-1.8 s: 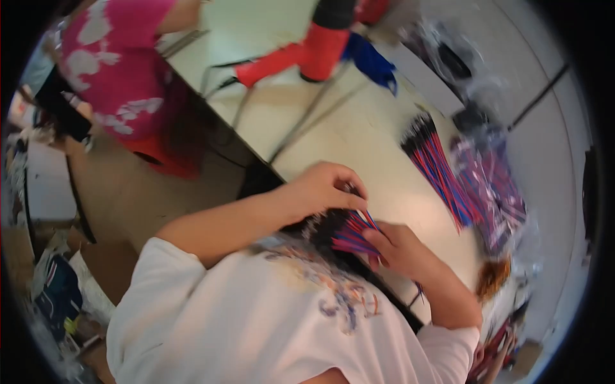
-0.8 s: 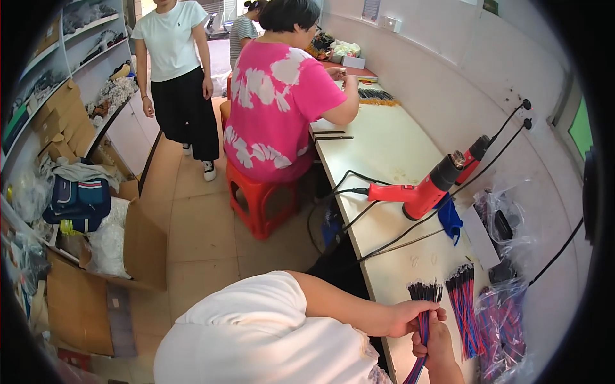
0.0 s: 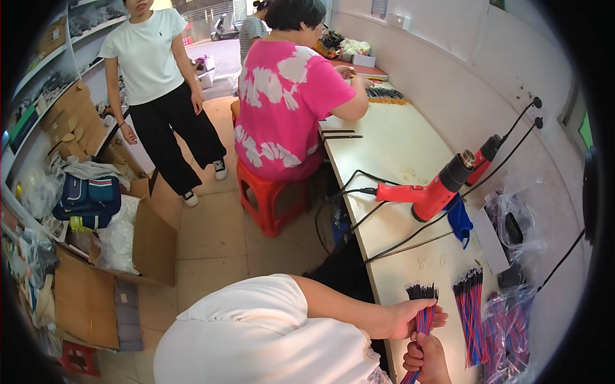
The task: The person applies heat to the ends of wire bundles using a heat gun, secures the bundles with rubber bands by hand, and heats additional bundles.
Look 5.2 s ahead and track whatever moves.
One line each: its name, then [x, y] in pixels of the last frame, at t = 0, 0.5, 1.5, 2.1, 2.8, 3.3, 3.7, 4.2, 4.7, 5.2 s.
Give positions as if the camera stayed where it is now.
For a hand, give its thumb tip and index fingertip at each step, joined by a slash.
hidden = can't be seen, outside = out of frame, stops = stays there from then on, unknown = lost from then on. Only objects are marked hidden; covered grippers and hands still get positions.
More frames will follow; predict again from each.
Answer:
red and black heat gun: [435, 196] [435, 196] [431, 197] [414, 271] [376, 304] [358, 313] [362, 295] [425, 287] [435, 287] [439, 281]
red and blue LED wire bundle: [423, 326] [451, 335] [434, 355] [428, 356] [421, 366] [424, 366] [416, 366] stops
left hand: [435, 299]/[439, 310] [419, 258]/[424, 244] [405, 198]/[404, 183] [373, 273]/[378, 287] [363, 274]/[348, 301] [359, 263]/[343, 290] [356, 265]/[339, 289] [406, 281]/[375, 313] [419, 288]/[389, 306] [423, 279]/[401, 294]
right hand: [423, 330]/[415, 338] [447, 347]/[442, 357] [433, 357]/[426, 367] [425, 357]/[418, 364] [420, 363]/[411, 370] [424, 365]/[416, 371] [410, 367]/[403, 372] stops

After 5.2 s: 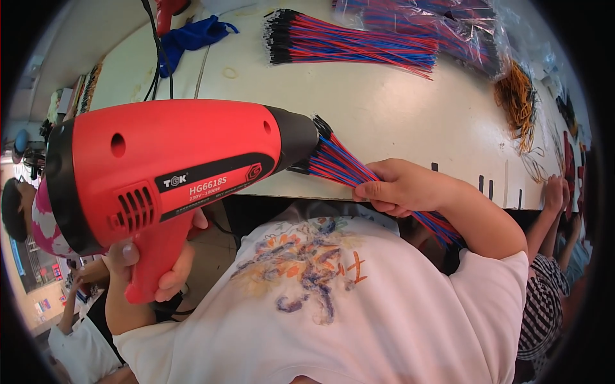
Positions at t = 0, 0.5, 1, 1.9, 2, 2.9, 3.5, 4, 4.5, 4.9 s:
red and black heat gun: [168, 168] [161, 164] [109, 169] [166, 132] [169, 123] [209, 66] [180, 113] [208, 193] [206, 173] [195, 144]
red and blue LED wire bundle: [365, 180] [362, 181] [390, 128] [385, 126] [386, 125] [387, 131] [382, 112] [370, 118] [372, 122] [375, 126]
left hand: [128, 248]/[192, 217] [130, 263]/[200, 229] [93, 284]/[157, 231] [127, 224]/[203, 200] [124, 214]/[202, 201] [134, 115]/[219, 131] [115, 186]/[205, 188] [158, 251]/[213, 217] [159, 258]/[223, 232] [145, 229]/[215, 207]
right hand: [359, 189]/[362, 202] [357, 196]/[366, 203] [381, 143]/[383, 134] [388, 133]/[374, 117] [386, 132]/[373, 118] [385, 139]/[361, 114] [382, 116]/[350, 92] [366, 145]/[353, 115] [362, 142]/[355, 129] [360, 137]/[356, 128]

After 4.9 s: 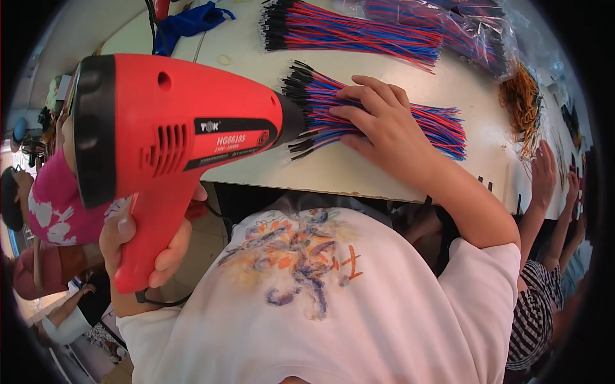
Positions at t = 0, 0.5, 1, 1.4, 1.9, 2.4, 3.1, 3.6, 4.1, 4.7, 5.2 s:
red and black heat gun: [178, 130] [182, 64] [179, 51] [195, 42] [170, 77] [179, 238] [182, 244] [177, 154] [140, 134] [94, 115] [120, 90]
red and blue LED wire bundle: [370, 117] [368, 122] [368, 120] [365, 123] [366, 127] [370, 150] [387, 167] [387, 172] [383, 169] [384, 159] [376, 154]
left hand: [124, 214]/[199, 194] [122, 141]/[195, 137] [122, 124]/[195, 127] [140, 89]/[221, 104] [117, 149]/[201, 157] [151, 294]/[214, 252] [158, 286]/[214, 245] [136, 210]/[231, 189] [112, 192]/[213, 181] [114, 144]/[90, 143] [127, 120]/[108, 118]
right hand: [354, 127]/[350, 118] [351, 139]/[346, 126] [352, 135]/[345, 124] [355, 121]/[352, 89] [378, 154]/[373, 96] [389, 200]/[381, 139] [395, 183]/[375, 186] [391, 192]/[372, 192] [386, 192]/[379, 184] [414, 188]/[386, 197] [399, 193]/[374, 195]

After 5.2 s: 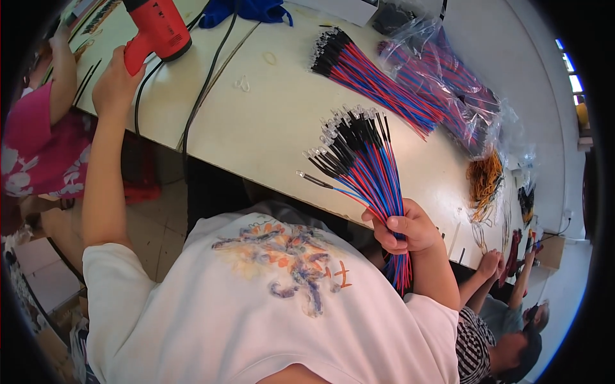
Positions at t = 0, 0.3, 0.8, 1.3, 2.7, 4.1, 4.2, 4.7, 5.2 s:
red and black heat gun: [159, 27] [163, 28] [165, 25] [182, 11] [188, 6] stops
red and blue LED wire bundle: [380, 187] [375, 183] [377, 68] [368, 73] [374, 194] [405, 68] [403, 67] [403, 81] [412, 84]
left hand: [142, 63]/[125, 49] [145, 63]/[129, 47] [146, 67]/[131, 50] [161, 59]/[142, 39] [264, 154]/[266, 132] [376, 138]/[371, 95] [371, 141]/[368, 106] [396, 122]/[393, 37] [446, 136]/[433, 46]
right hand: [392, 219]/[366, 218] [389, 206]/[361, 204] [382, 87]/[398, 62] [348, 92]/[366, 53] [355, 222]/[367, 172] [393, 67]/[395, 44] [391, 78]/[394, 47] [352, 101]/[377, 64] [351, 103]/[357, 70]

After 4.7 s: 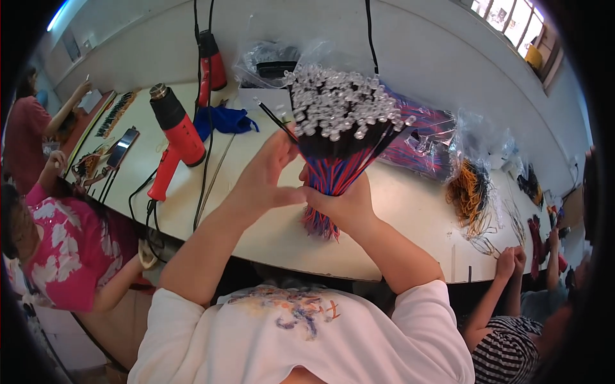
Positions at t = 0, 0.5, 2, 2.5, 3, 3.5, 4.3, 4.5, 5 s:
red and blue LED wire bundle: [334, 163] [329, 168] [315, 176] [311, 169] [324, 167] [323, 164] [310, 199] [315, 199] [319, 215]
left hand: [321, 202]/[315, 134] [349, 200]/[335, 132] [286, 119]/[281, 85] [270, 128]/[268, 87] [297, 143]/[254, 93] [286, 147]/[243, 94] [242, 111]/[314, 106] [243, 115]/[316, 109] [233, 155]/[325, 142]
right hand: [300, 193]/[313, 157] [298, 196]/[297, 171] [295, 208]/[295, 189] [301, 205]/[294, 171] [303, 192]/[307, 160] [298, 188]/[308, 160] [312, 235]/[299, 209] [315, 234]/[302, 214] [323, 200]/[299, 208]

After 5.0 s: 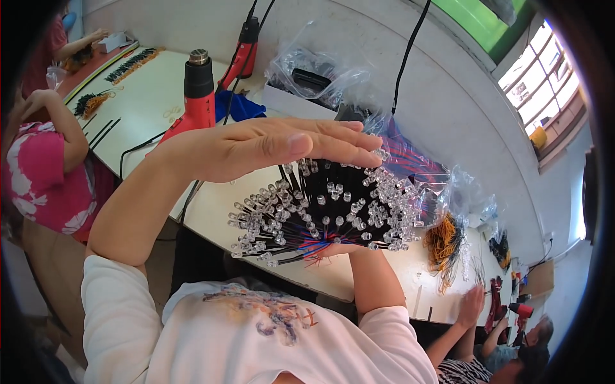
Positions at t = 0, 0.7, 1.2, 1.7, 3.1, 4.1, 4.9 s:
red and blue LED wire bundle: [325, 226] [319, 213] [315, 213] [322, 180] [374, 204] [361, 204] [349, 205]
pale rubber band: hidden hidden hidden hidden [320, 187] [363, 201] [344, 184]
pale rubber band: [227, 178] [227, 178] [227, 178] [227, 178] [227, 178] [227, 178] [256, 189]
left hand: [318, 146]/[371, 162] [386, 154]/[403, 175] [364, 99]/[392, 133] [341, 178]/[348, 150] [289, 168]/[293, 166] [165, 126]/[207, 129] [261, 203]/[258, 199]
right hand: [319, 214]/[292, 216] [306, 255]/[296, 217] [299, 247]/[288, 213] [296, 209]/[296, 190] [373, 221]/[361, 208] [345, 226]/[337, 182] [341, 212]/[327, 183]

